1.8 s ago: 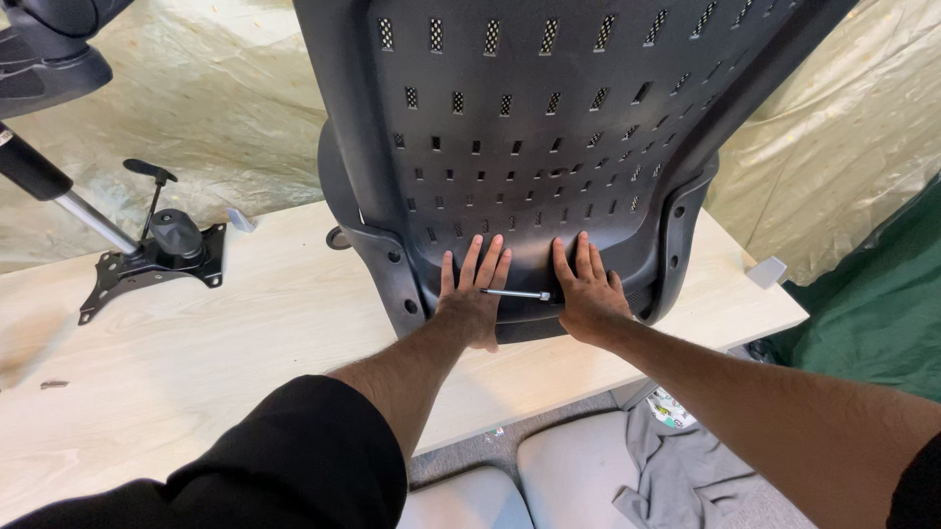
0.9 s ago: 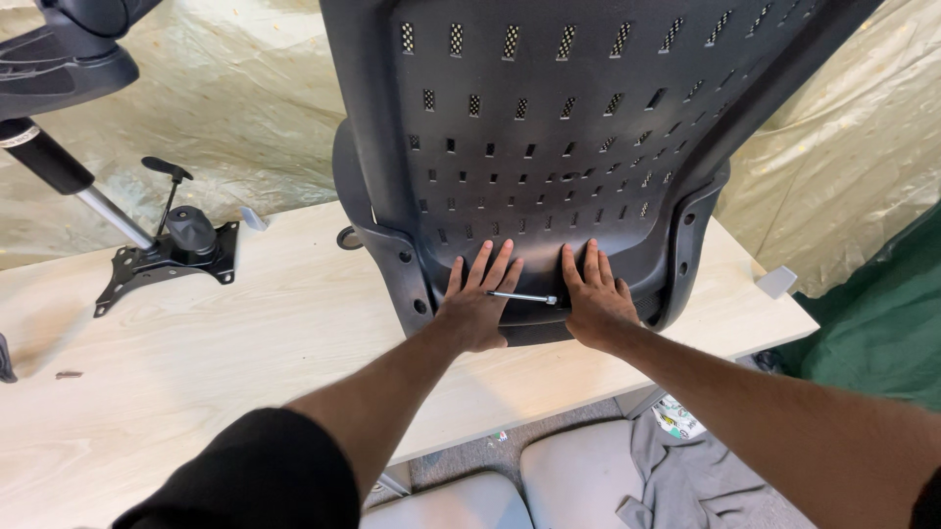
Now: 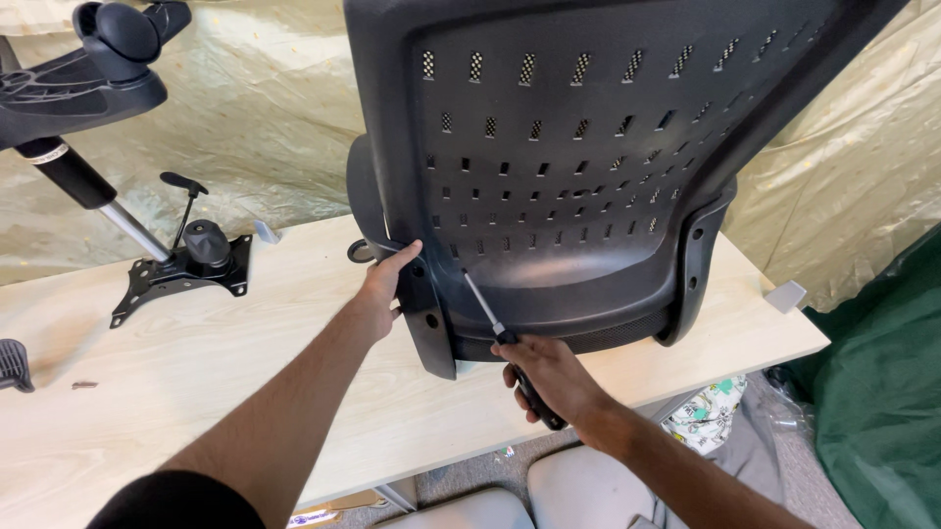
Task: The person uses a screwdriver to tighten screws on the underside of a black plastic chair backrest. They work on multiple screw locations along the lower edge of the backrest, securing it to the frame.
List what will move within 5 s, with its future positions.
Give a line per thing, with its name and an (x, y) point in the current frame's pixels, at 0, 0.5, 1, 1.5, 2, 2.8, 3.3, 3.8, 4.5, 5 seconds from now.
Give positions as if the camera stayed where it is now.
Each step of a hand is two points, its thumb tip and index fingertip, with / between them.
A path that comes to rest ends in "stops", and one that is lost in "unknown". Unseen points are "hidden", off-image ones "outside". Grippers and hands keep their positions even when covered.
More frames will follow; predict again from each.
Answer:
black-handled screwdriver: (510, 347) (495, 381) (486, 373) (486, 375) (488, 370) (498, 366) (496, 364) (492, 370) (487, 363) (488, 363)
black office chair seat with perforated backrest: (556, 182) (567, 201) stops
left hand: (422, 245)/(405, 254) (448, 300)/(399, 213) (437, 306)/(423, 253) (445, 307)/(436, 242) (446, 308)/(420, 255) (443, 308)/(422, 250) (440, 306)/(413, 268) (443, 310)/(421, 257) (443, 304)/(421, 249) (439, 302)/(419, 253)
right hand: (506, 346)/(496, 360) (489, 368)/(482, 395) (484, 350)/(467, 373) (475, 353)/(468, 379) (484, 341)/(465, 367) (488, 345)/(490, 380) (486, 349)/(488, 372) (478, 347)/(480, 366) (487, 342)/(471, 367) (478, 347)/(479, 372)

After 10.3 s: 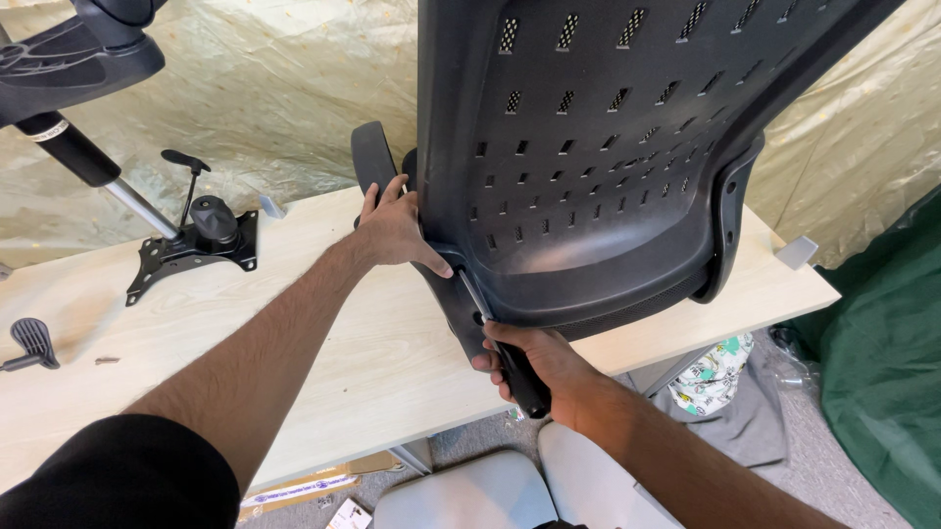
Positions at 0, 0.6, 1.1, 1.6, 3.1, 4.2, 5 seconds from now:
left hand: (446, 280)/(427, 215) (445, 279)/(426, 209) (445, 280)/(425, 212) (444, 280)/(427, 216) (446, 281)/(426, 218) (447, 281)/(424, 225) (445, 282)/(417, 234)

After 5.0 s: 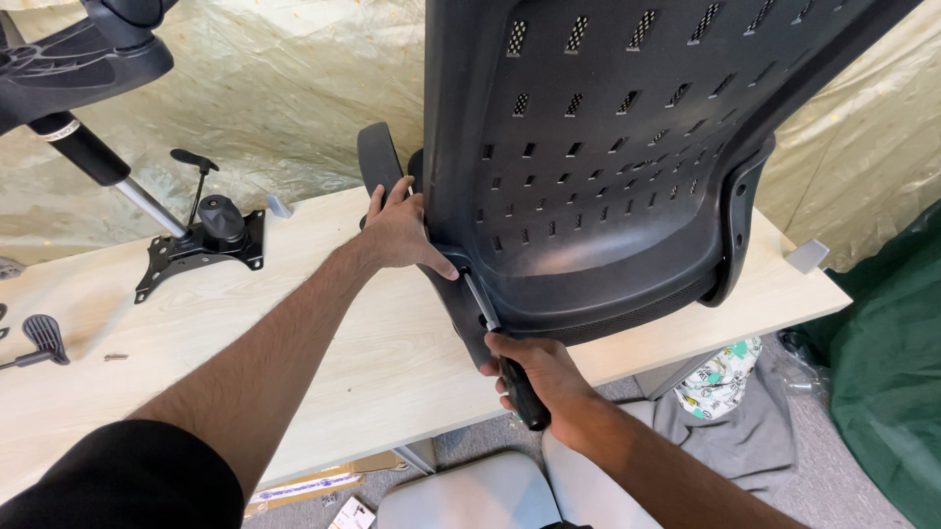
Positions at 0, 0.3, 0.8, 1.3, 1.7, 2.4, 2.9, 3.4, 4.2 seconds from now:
left hand: (450, 283)/(423, 235) (452, 283)/(432, 217) (452, 282)/(428, 223) (452, 283)/(421, 232) (453, 282)/(430, 212) (453, 284)/(425, 221) (441, 282)/(431, 228) stops

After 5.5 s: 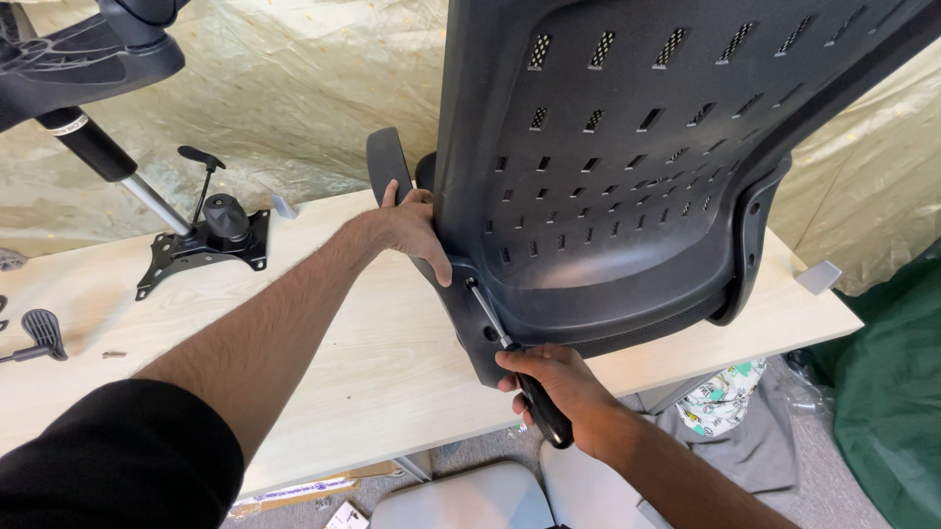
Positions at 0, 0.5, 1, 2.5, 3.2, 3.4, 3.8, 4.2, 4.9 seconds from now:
left hand: (440, 286)/(436, 247) (442, 286)/(435, 244) (441, 286)/(436, 245) (441, 285)/(436, 241) (442, 288)/(440, 233) (442, 290)/(441, 236) (443, 290)/(449, 236) (444, 293)/(444, 242) (452, 295)/(450, 225)
right hand: (500, 356)/(511, 369) (497, 355)/(509, 371) (497, 354)/(505, 372) (493, 354)/(501, 372) stops

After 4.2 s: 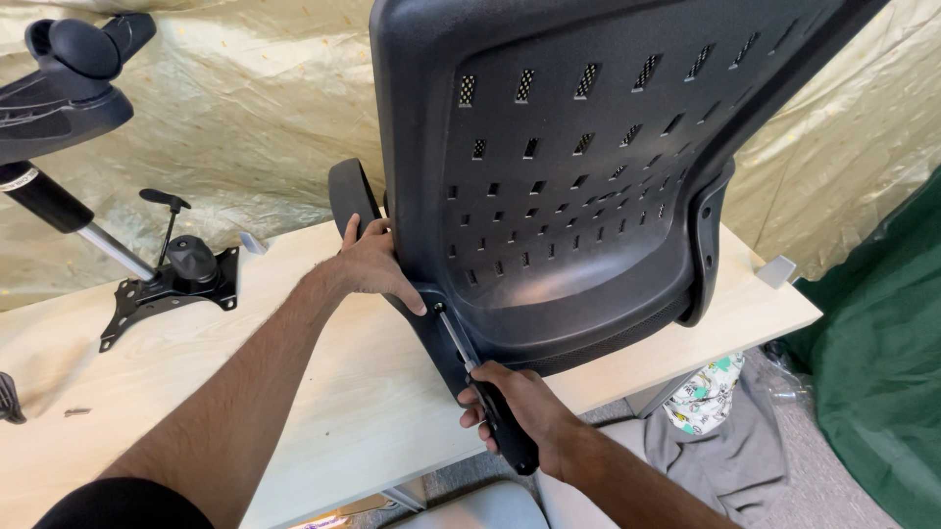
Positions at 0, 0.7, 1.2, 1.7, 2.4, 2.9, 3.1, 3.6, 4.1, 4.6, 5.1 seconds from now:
black-handled screwdriver: (484, 388) (482, 387) (481, 388) (466, 395) (478, 387) (483, 379) (479, 381) (477, 382) (473, 388) (479, 389) (485, 401)
left hand: (413, 319)/(412, 267) (421, 321)/(416, 251) (426, 326)/(394, 321) (454, 325)/(452, 337) (452, 316)/(454, 329) (451, 312)/(454, 322) (448, 313)/(457, 318) (448, 308)/(451, 318) (444, 313)/(455, 317) (443, 311)/(457, 319) (439, 300)/(452, 315)
right hand: (477, 371)/(467, 402) (480, 370)/(469, 399) (483, 375)/(467, 399) (457, 376)/(453, 405) (463, 376)/(468, 398) (473, 367)/(475, 389) (479, 365)/(466, 395) (463, 376)/(466, 391) (461, 373)/(465, 396) (470, 371)/(468, 403) (473, 385)/(476, 413)

